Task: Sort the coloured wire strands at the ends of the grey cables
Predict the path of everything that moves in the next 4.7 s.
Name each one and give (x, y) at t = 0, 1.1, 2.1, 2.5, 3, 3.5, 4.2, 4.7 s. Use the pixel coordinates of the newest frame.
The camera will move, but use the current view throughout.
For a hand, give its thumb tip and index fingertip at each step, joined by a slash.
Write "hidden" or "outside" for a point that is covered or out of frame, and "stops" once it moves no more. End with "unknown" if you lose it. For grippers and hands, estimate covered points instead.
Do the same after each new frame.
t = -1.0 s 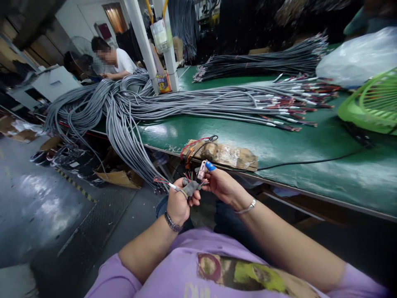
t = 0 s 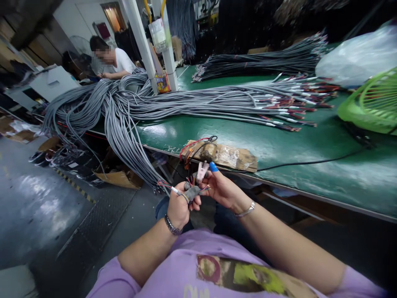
grey cable with white label and coloured strands: (175, 190) (183, 198) (171, 196) (177, 188) (180, 185) (174, 192) (177, 188) (174, 195)
left hand: (199, 186)/(196, 194) (206, 200)/(203, 206) (193, 189)/(194, 196) (201, 187)/(200, 194) (202, 187)/(199, 193) (197, 186)/(197, 193) (200, 184)/(199, 191) (196, 187)/(196, 193)
right hand: (209, 162)/(200, 175) (199, 196)/(204, 198) (210, 173)/(206, 184) (208, 164)/(200, 176) (207, 158)/(200, 168) (205, 165)/(200, 172) (207, 161)/(199, 170) (205, 165)/(200, 172)

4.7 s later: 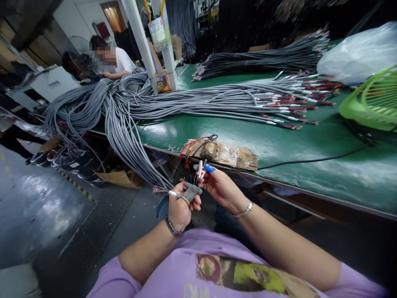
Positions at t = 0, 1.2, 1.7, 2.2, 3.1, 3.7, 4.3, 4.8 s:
grey cable with white label and coloured strands: (174, 194) (175, 192) (177, 190) (177, 196) (176, 190) (183, 192) (179, 197) (183, 189)
left hand: (196, 186)/(196, 192) (194, 182)/(195, 188) (195, 180)/(196, 186) (194, 188)/(194, 192) (193, 181)/(194, 186) (200, 184)/(200, 188) (196, 187)/(196, 191) (200, 180)/(201, 185)
right hand: (205, 165)/(200, 171) (204, 162)/(199, 167) (208, 159)/(199, 167) (207, 179)/(202, 184) (204, 162)/(198, 172) (208, 158)/(200, 168) (205, 164)/(198, 172) (206, 158)/(198, 167)

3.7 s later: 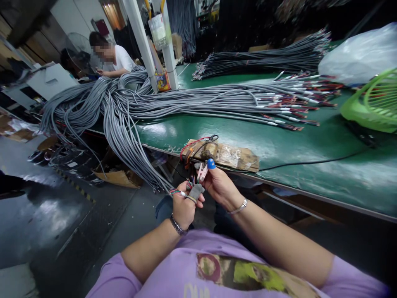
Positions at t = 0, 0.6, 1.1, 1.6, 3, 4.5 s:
grey cable with coloured strands: hidden hidden hidden hidden (168, 211) (172, 191)
left hand: (200, 185)/(200, 189) (197, 189)/(196, 192) (201, 182)/(201, 186) (201, 184)/(201, 189) (211, 221)/(213, 210) (210, 204)/(202, 205)
right hand: (209, 159)/(200, 169) (206, 165)/(199, 173) (207, 159)/(198, 168) (211, 158)/(200, 169) (200, 214)/(202, 212) (201, 201)/(206, 200)

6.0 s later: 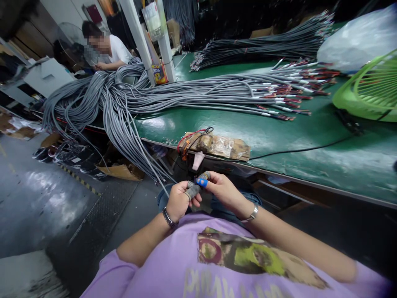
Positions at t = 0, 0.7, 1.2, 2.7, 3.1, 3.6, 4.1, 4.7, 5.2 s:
left hand: (200, 186)/(197, 194) (197, 185)/(196, 191) (194, 182)/(192, 189) (196, 174)/(194, 181) (197, 174)/(195, 180) (197, 176)/(194, 181) (196, 176)/(196, 183) (198, 175)/(198, 181) (196, 178)/(194, 185)
right hand: (196, 181)/(199, 183) (199, 176)/(200, 181) (202, 174)/(201, 179) (200, 153)/(196, 163) (205, 151)/(194, 164) (206, 149)/(196, 162) (202, 155)/(196, 163) (201, 151)/(194, 159) (201, 156)/(196, 161)

